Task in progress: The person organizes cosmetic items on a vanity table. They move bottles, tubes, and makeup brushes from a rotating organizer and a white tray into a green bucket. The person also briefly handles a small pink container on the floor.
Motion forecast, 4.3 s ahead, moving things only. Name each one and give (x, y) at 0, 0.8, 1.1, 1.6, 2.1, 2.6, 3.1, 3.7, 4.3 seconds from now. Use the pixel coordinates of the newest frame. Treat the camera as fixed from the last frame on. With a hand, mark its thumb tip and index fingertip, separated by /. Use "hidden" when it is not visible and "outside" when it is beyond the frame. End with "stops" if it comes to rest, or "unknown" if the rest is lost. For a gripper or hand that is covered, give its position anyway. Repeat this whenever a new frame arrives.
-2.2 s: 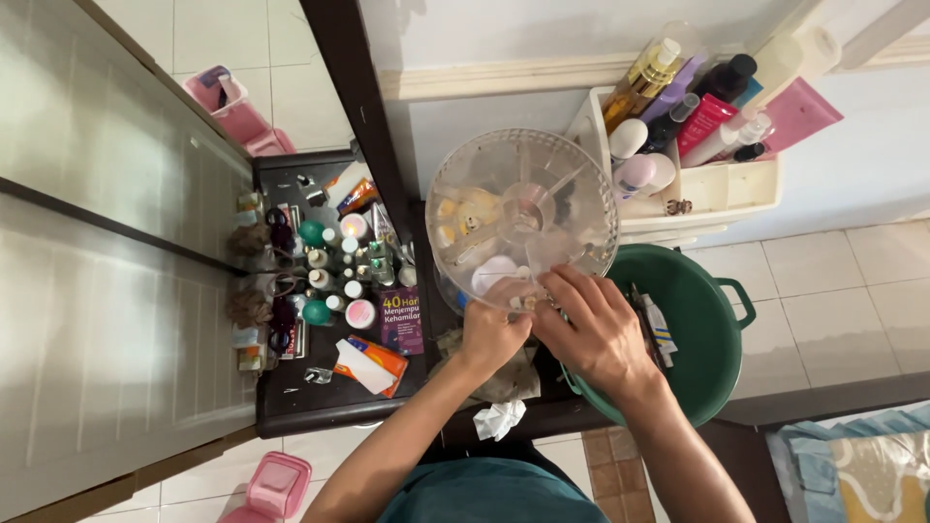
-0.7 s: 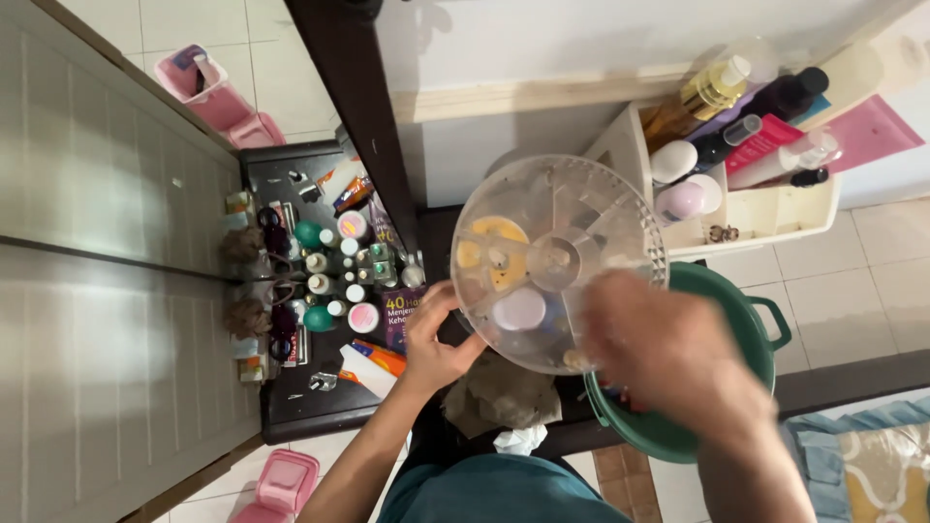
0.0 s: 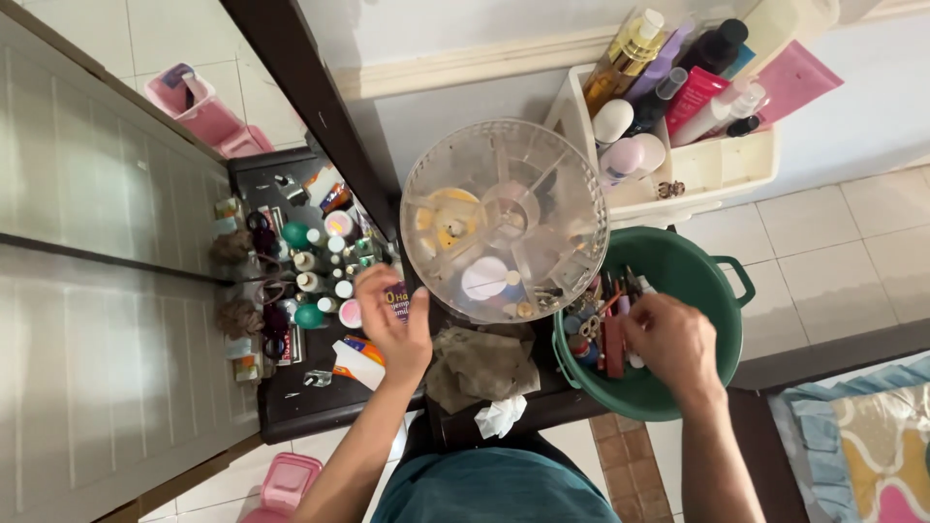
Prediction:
clear round rotating organizer: (504, 219) (508, 209) (505, 206) (509, 211) (511, 212) (508, 211) (506, 200) (502, 205) (493, 205)
left hand: (427, 291)/(404, 280) (492, 282)/(497, 267) (496, 286)/(492, 261) (499, 271)/(493, 263) (481, 280)/(490, 264) (478, 279)/(485, 266) (475, 269)/(477, 260) (503, 270)/(491, 260) (492, 272)/(484, 261)
right hand: (624, 318)/(634, 317) (598, 293)/(580, 253) (595, 288)/(580, 257) (606, 299)/(587, 270) (587, 282)/(586, 280) (607, 282)/(612, 287) (612, 304)/(612, 295) (499, 363)/(495, 347) (492, 324)/(495, 322)

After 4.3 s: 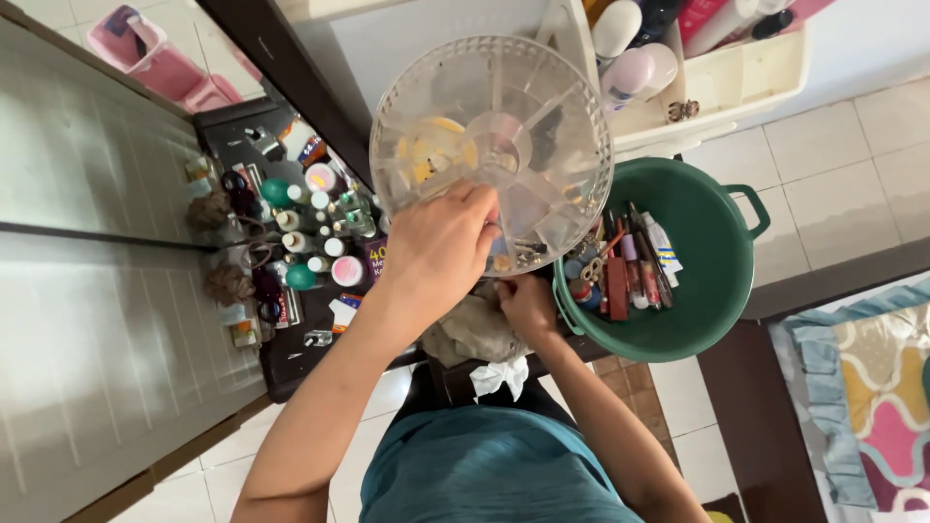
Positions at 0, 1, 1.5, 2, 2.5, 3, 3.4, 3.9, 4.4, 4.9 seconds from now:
clear round rotating organizer: (493, 154) (516, 151) (516, 151) (516, 151) (518, 151) (515, 170) (509, 172) (509, 172) (509, 172) (530, 165)
left hand: (494, 231)/(485, 220) (589, 357)/(579, 344) (625, 315)/(629, 304) (501, 272)/(494, 253) (526, 274)/(524, 252) (519, 288)/(527, 262) (511, 300)/(520, 286) (645, 327)/(650, 304) (643, 310)/(654, 294) (650, 317)/(644, 308)
right hand: (498, 283)/(501, 280) (540, 315)/(542, 299) (653, 261)/(651, 261) (530, 290)/(537, 245) (544, 286)/(556, 251) (545, 294)/(554, 273) (546, 290)/(543, 278) (659, 290)/(653, 274) (638, 232)/(627, 191) (643, 218)/(603, 193)

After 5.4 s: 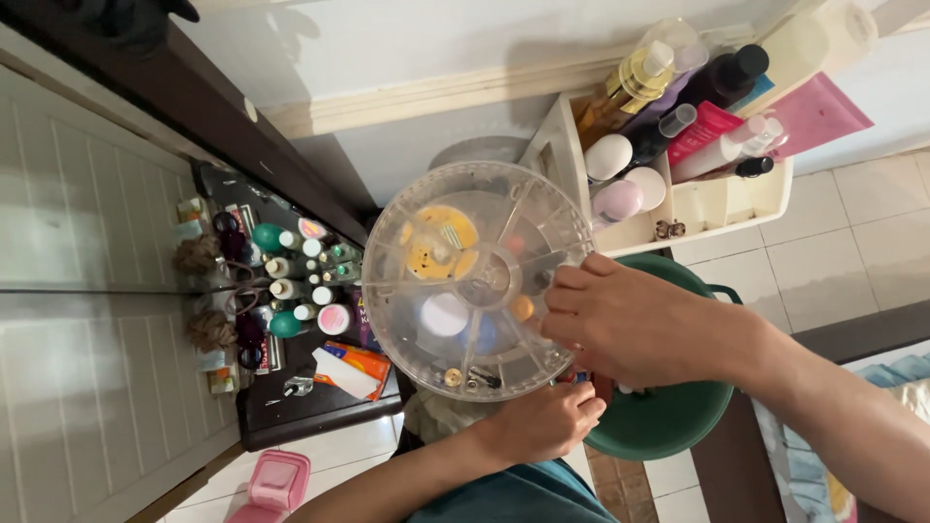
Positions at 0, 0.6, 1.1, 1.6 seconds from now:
clear round rotating organizer: (482, 278) (476, 298) (465, 283) (469, 308)
left hand: (594, 427)/(588, 415) (564, 411)/(567, 400) (532, 352)/(526, 356) (569, 465)/(554, 446)
right hand: (582, 363)/(557, 335) (648, 366)/(653, 346) (603, 350)/(603, 341) (569, 337)/(582, 334)

